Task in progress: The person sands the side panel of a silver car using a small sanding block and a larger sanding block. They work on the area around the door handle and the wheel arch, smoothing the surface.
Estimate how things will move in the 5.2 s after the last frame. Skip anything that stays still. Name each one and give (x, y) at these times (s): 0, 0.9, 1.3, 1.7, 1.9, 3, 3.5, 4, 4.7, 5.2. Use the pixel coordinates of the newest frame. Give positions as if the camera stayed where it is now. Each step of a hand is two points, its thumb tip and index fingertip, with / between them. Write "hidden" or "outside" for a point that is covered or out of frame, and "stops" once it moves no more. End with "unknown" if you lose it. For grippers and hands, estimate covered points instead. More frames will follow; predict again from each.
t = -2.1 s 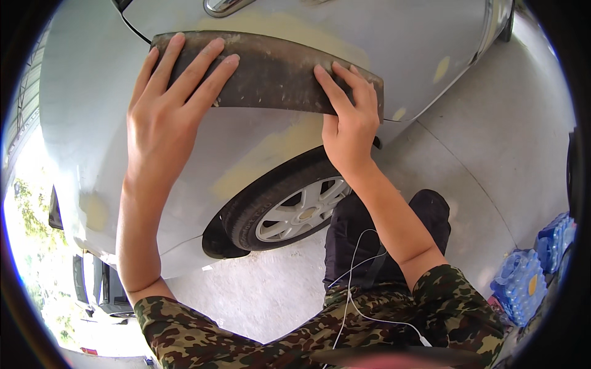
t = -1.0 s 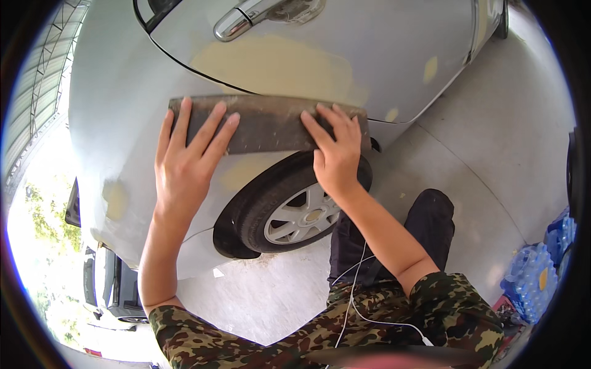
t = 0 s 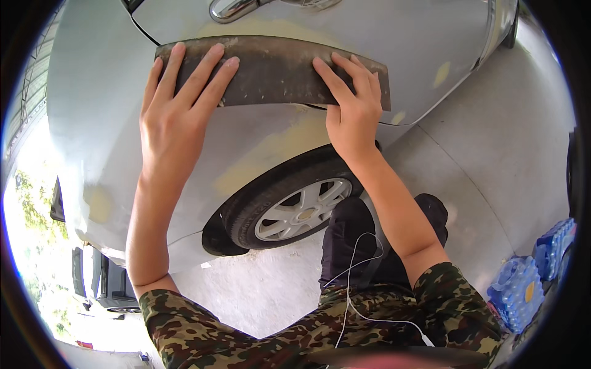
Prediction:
long metal sanding blade: (273, 71) (266, 125) (273, 150) (261, 82) (255, 71) (270, 68) (257, 103) (265, 129) (282, 57) (270, 89)
left hand: (204, 92)/(230, 60) (213, 149)/(226, 122) (207, 179)/(229, 147) (181, 110)/(207, 72) (175, 99)/(201, 64) (193, 92)/(225, 59) (204, 126)/(222, 95) (197, 153)/(218, 120) (206, 79)/(235, 44) (212, 109)/(236, 77)
right hand: (334, 98)/(313, 65) (318, 144)/(298, 117) (327, 160)/(305, 135) (316, 103)/(292, 72) (304, 98)/(284, 67) (331, 98)/(307, 62) (319, 132)/(297, 98) (317, 154)/(301, 120) (345, 82)/(318, 43) (331, 116)/(309, 81)

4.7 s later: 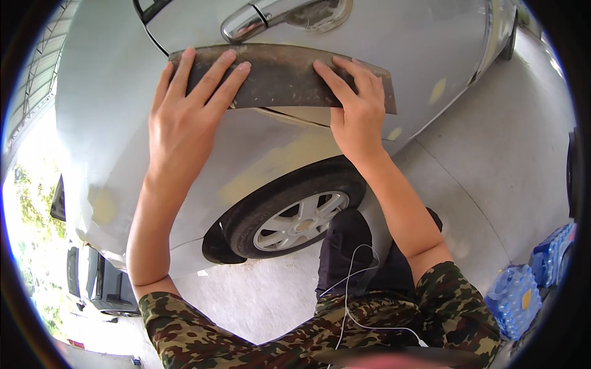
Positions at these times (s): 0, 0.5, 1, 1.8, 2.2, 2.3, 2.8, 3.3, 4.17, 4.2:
long metal sanding blade: (284, 77) (272, 106) (274, 142) (343, 208) (367, 162) (401, 160) (420, 174) (382, 180) (296, 245) (291, 245)
small dark sanding blade: hidden hidden hidden hidden (445, 321) (445, 321) (445, 321) (437, 314) (410, 239) (406, 237)
left hand: (213, 95)/(241, 63) (217, 124)/(241, 95) (218, 161)/(236, 135) (316, 216)/(338, 197) (368, 168)/(374, 155) (394, 171)/(402, 158) (418, 184)/(419, 172) (374, 195)/(376, 181) (312, 255)/(312, 241) (304, 255)/(305, 241)
right hand: (343, 101)/(319, 64) (329, 133)/(309, 100) (313, 166)/(299, 135) (368, 219)/(360, 203) (446, 272)/(445, 270) (435, 296)/(431, 298) (440, 322)/(430, 329) (435, 321)/(432, 322) (410, 239)/(403, 235) (405, 238)/(398, 233)

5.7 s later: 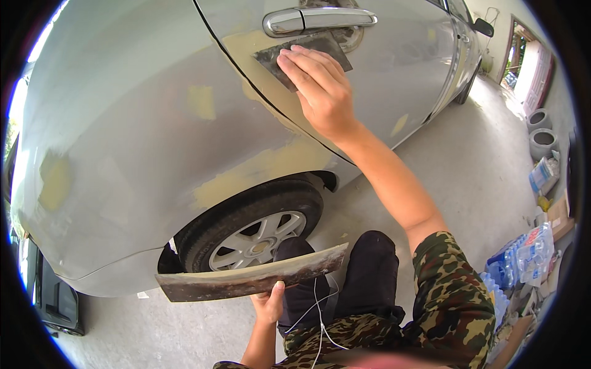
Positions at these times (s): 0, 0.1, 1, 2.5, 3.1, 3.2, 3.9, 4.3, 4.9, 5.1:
long metal sanding blade: (256, 280) (257, 279) (272, 255) (270, 240) (262, 248) (262, 251) (261, 258) stops
small dark sanding blade: (303, 59) (307, 63) (376, 191) (356, 180) (359, 109) (351, 76) (343, 61) (350, 52) (350, 47) (360, 48)
left hand: (280, 283)/(273, 272) (282, 282)/(275, 271) (294, 268)/(289, 250) (298, 238)/(295, 222) (286, 248)/(283, 235) (285, 253)/(282, 240) (287, 262)/(280, 247) stops
right hand: (299, 73)/(281, 58) (304, 78)/(289, 66) (392, 197)/(377, 188) (363, 194)/(355, 184) (367, 121)/(362, 103) (359, 89)/(356, 70) (355, 79)/(351, 54) (353, 76)/(350, 53) (357, 66)/(357, 45) (366, 62)/(367, 39)

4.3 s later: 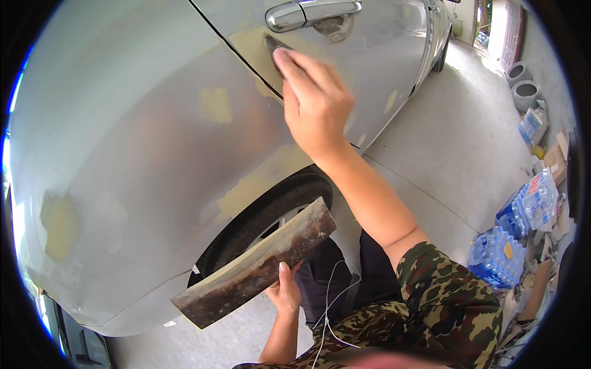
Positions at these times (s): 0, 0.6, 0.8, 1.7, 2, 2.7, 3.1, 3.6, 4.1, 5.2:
long metal sanding blade: (257, 265) (256, 264) (254, 265) (281, 247) (296, 245) (312, 259) (273, 262) (246, 258) (247, 260) (230, 272)
small dark sanding blade: (282, 52) (282, 46) (290, 44) (374, 182) (375, 182) (412, 123) (403, 90) (408, 74) (411, 73) (407, 81)
left hand: (281, 265)/(273, 252) (280, 265)/(271, 251) (277, 265)/(270, 252) (326, 242)/(322, 226) (354, 226)/(351, 208) (354, 248)/(352, 246) (319, 263)/(304, 241) (294, 279)/(283, 256) (294, 286)/(286, 264) (286, 302)/(275, 280)
right hand: (289, 74)/(278, 54) (292, 63)/(282, 44) (298, 57)/(289, 35) (389, 197)/(381, 182) (387, 197)/(381, 180) (422, 136)/(413, 119) (403, 105)/(396, 84) (404, 83)/(399, 68) (403, 79)/(400, 65) (390, 88)/(397, 69)

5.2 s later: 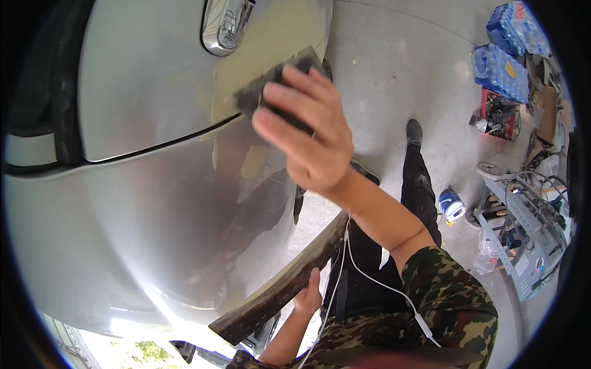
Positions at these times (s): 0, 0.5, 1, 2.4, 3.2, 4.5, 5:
long metal sanding blade: (284, 281) (287, 279) (284, 287) (284, 284) (280, 263) (189, 270) (277, 301)
small dark sanding blade: (280, 89) (263, 62) (256, 108) (263, 96) (315, 116) (520, 258) (533, 228)
left hand: (318, 272)/(304, 259) (316, 273)/(305, 259) (317, 275)/(308, 261) (313, 271)/(308, 260) (316, 248)/(307, 236) (207, 287)/(188, 252) (308, 316)/(298, 267)
right hand: (265, 133)/(252, 120) (242, 99)/(227, 92) (239, 151)/(221, 146) (252, 130)/(231, 124) (327, 150)/(311, 130) (548, 258)/(564, 166) (546, 199)/(539, 207)

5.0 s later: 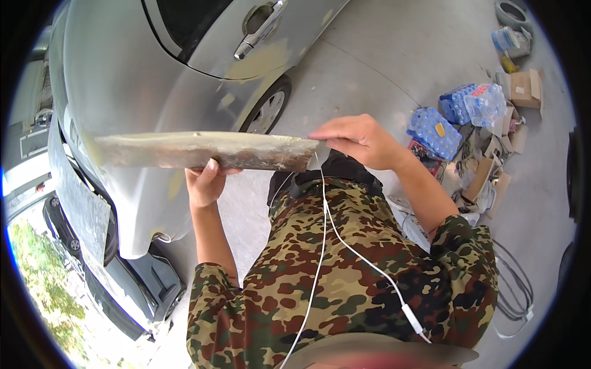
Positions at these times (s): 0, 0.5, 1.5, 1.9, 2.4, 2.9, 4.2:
long metal sanding blade: (203, 151) (177, 165) (135, 162) (137, 199) (121, 154) (131, 125) (199, 203)
small dark sanding blade: (319, 153) (330, 113) (275, 37) (352, 59) (467, 204) (426, 139) (308, 64)
silver rear car door: (263, 23) (263, 23) (251, 26) (314, 23) (468, 51) stops
left hand: (211, 163)/(215, 140) (172, 187)/(163, 168) (128, 186)/(116, 168) (136, 226)/(121, 213) (119, 189)/(113, 168) (125, 155)/(116, 132) (196, 217)/(183, 203)
right hand: (334, 146)/(314, 138) (331, 104)/(323, 100) (275, 24)/(269, 23) (352, 46)/(340, 40) (468, 195)/(465, 191) (429, 132)/(428, 133) (300, 56)/(301, 60)

